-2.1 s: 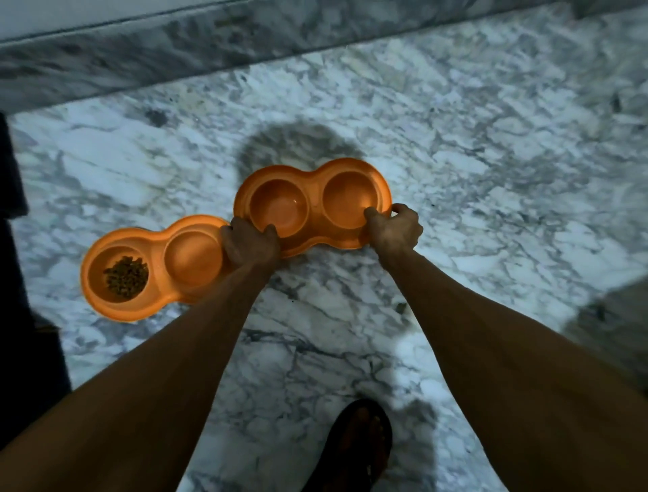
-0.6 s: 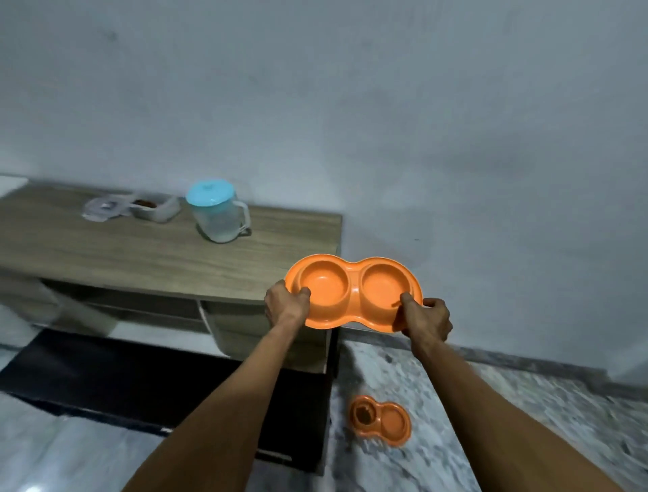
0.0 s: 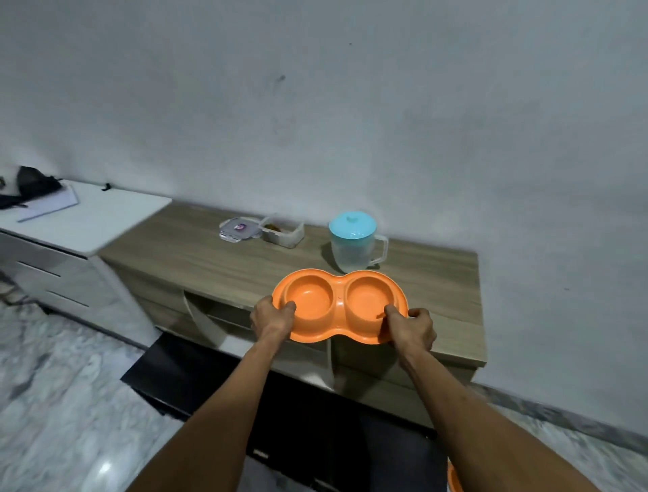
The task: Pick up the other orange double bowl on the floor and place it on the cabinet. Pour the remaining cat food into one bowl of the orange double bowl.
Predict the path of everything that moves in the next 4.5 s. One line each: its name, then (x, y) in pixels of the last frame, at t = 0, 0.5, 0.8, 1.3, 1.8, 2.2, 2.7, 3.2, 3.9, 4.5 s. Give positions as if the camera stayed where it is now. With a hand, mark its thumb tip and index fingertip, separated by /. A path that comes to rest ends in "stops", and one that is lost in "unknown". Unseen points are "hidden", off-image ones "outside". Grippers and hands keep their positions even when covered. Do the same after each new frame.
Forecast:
orange double pet bowl: (339, 305) (283, 272) (271, 266) stops
clear plastic food box: (281, 231) (281, 231) (281, 231) (281, 231) (281, 231) (283, 230) (271, 219) (252, 225) (244, 232) (242, 236)
left hand: (293, 300)/(281, 301) (246, 268)/(238, 271) (241, 256)/(235, 260) (244, 259)/(237, 267) (244, 266)/(242, 254) (245, 282)/(242, 253) stops
right hand: (388, 304)/(408, 311) (320, 270)/(339, 279) (303, 266)/(319, 277) (300, 270)/(315, 281) (297, 238)/(309, 247) (293, 229)/(301, 239) (285, 223)/(286, 223) (263, 236)/(264, 233) (250, 252)/(250, 245) (250, 254)/(251, 247)

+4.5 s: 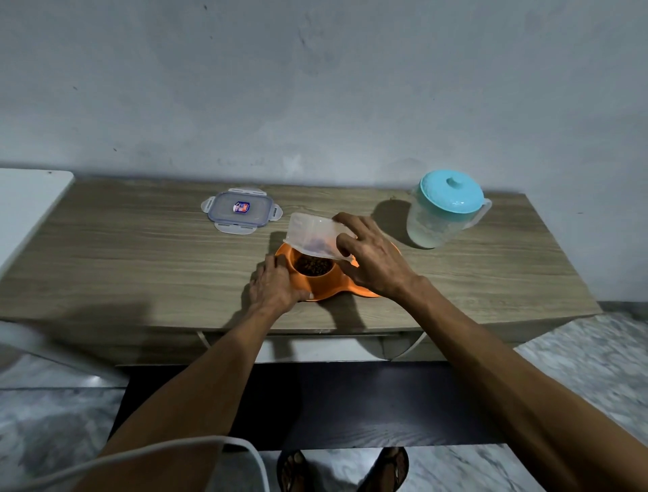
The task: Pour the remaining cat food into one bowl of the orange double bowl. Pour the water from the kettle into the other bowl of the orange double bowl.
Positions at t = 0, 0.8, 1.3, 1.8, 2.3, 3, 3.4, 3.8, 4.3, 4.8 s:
clear plastic food box: (320, 237) (333, 195) (322, 205) stops
water pitcher with blue lid: (444, 208) (444, 208) (444, 208) (444, 208) (444, 208) (440, 206) (441, 212) (436, 225) stops
left hand: (313, 296)/(285, 255) (313, 296)/(284, 257) (313, 295)/(283, 255) (327, 286)/(286, 238) (385, 276)/(349, 231) stops
right hand: (339, 263)/(344, 254) (358, 199)/(367, 200) (345, 204)/(350, 207) (388, 208)/(384, 217) (476, 227)/(466, 233) (470, 197)/(468, 203) (477, 187)/(480, 196) (469, 193)/(471, 205) stops

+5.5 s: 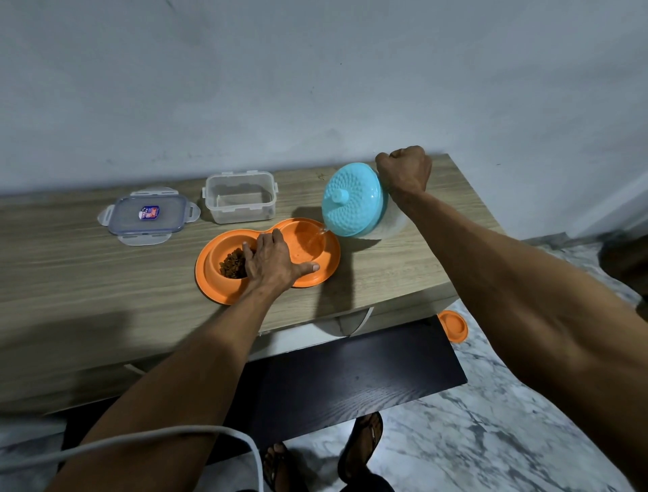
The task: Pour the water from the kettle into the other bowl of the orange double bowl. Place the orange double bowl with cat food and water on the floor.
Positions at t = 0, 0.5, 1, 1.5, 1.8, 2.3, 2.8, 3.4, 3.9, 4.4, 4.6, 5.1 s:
orange double pet bowl: (268, 260) (268, 260) (268, 260) (268, 260) (268, 260) (268, 260) (268, 260) (268, 260) (270, 261) (329, 279) (398, 288) (634, 321)
water pitcher with blue lid: (361, 201) (360, 201) (359, 200) (359, 201) (359, 197) (354, 178) (356, 183) stops
left hand: (317, 263)/(275, 228) (317, 263)/(275, 228) (317, 263)/(275, 227) (317, 264)/(276, 227) (317, 263)/(276, 227) (316, 263)/(276, 225) (317, 263)/(275, 226) (253, 237)/(214, 230) (225, 265)/(209, 280) (282, 276)/(263, 284) (349, 280)/(325, 287) (571, 300)/(535, 300)
right hand: (386, 162)/(391, 175) (385, 161)/(388, 175) (384, 162)/(388, 174) (388, 165)/(392, 176) (391, 171)/(395, 175) (381, 165)/(381, 166) (379, 169)/(381, 172) (373, 220)/(376, 232) (315, 246)/(333, 251) (382, 265)/(394, 274) (454, 280)/(461, 288) outside

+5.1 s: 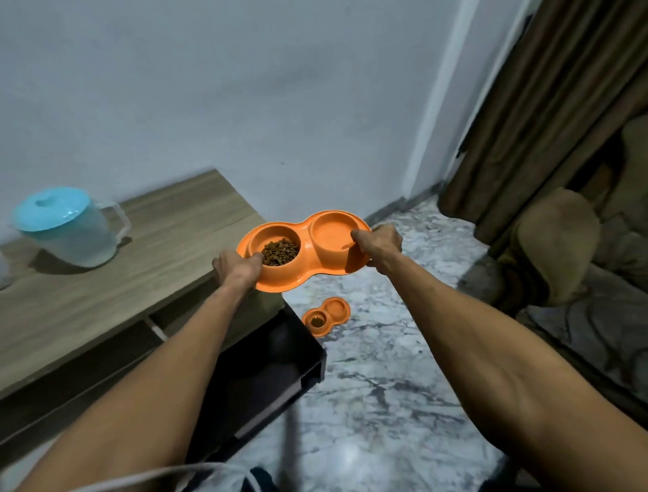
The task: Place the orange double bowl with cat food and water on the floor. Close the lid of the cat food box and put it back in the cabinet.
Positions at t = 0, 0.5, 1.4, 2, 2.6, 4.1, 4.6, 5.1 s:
orange double pet bowl: (305, 249) (390, 203) (379, 248) (374, 287) (372, 289) (364, 292) stops
left hand: (260, 252)/(246, 262) (356, 205)/(345, 217) (363, 258)/(361, 264) (361, 297)/(362, 298) (360, 298)/(358, 299) (240, 217)/(218, 233) (65, 294)/(59, 313) outside
right hand: (353, 235)/(362, 243) (428, 195)/(435, 202) (396, 239)/(400, 240) (387, 279)/(389, 280) (386, 282)/(387, 282) (290, 197)/(286, 202) (151, 255)/(151, 261) (14, 284)/(11, 289)

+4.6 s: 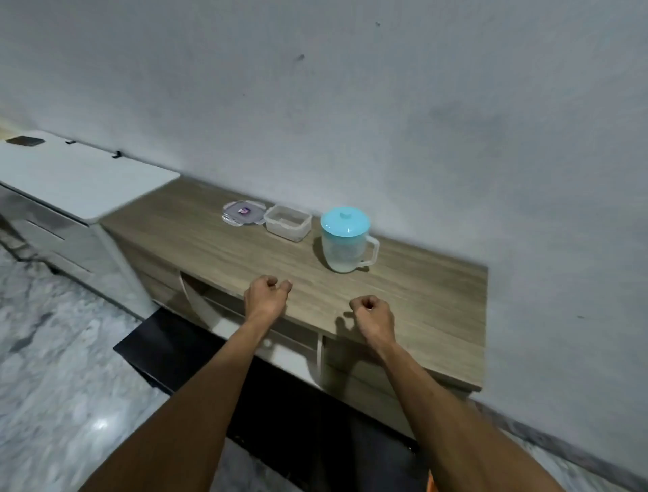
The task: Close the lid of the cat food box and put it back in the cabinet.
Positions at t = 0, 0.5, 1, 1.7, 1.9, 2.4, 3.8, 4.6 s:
clip-on box lid with sticker: (244, 212) (244, 212) (244, 212) (249, 218) (248, 212) (267, 198) (290, 216) (289, 217)
left hand: (291, 281)/(281, 287) (237, 232)/(231, 239) (236, 206)/(229, 209) (248, 216)/(225, 214) (237, 210)/(234, 216) (253, 195)/(249, 191) (271, 208)/(268, 207) (268, 213)/(264, 211)
right hand: (353, 303)/(349, 307) (290, 248)/(287, 249) (303, 215)/(313, 220) (305, 222)/(307, 225) (305, 222)/(306, 225) (302, 222)/(307, 222) (293, 221)/(313, 220) (273, 233)/(294, 201)

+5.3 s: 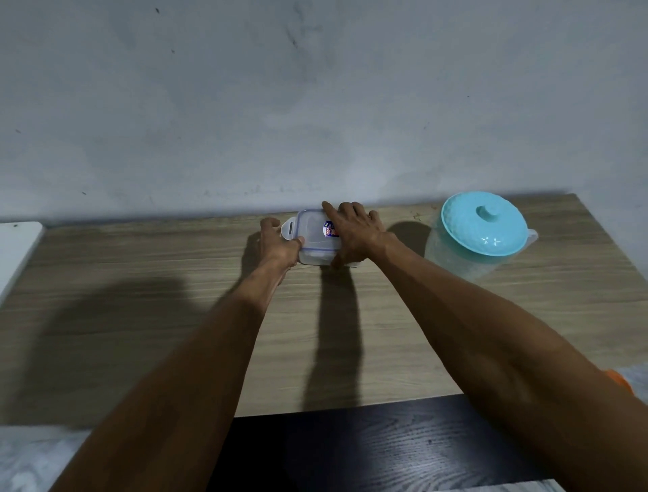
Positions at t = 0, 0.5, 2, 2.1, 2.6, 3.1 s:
clear plastic food box: (329, 244) (333, 244) (328, 394) (319, 422) (294, 438) (276, 358)
clip-on box lid with sticker: (329, 230) (332, 229) (335, 424) (324, 457) (291, 463) (270, 366)
left hand: (301, 239)/(281, 224) (303, 237)/(287, 227) (269, 465)/(283, 466) outside (254, 484)/outside (247, 390)/(230, 377)
right hand: (329, 270)/(328, 203) (355, 234)/(359, 236) (385, 428)/(374, 406) (375, 457)/(365, 431) (325, 464)/(318, 450) (299, 376)/(304, 364)

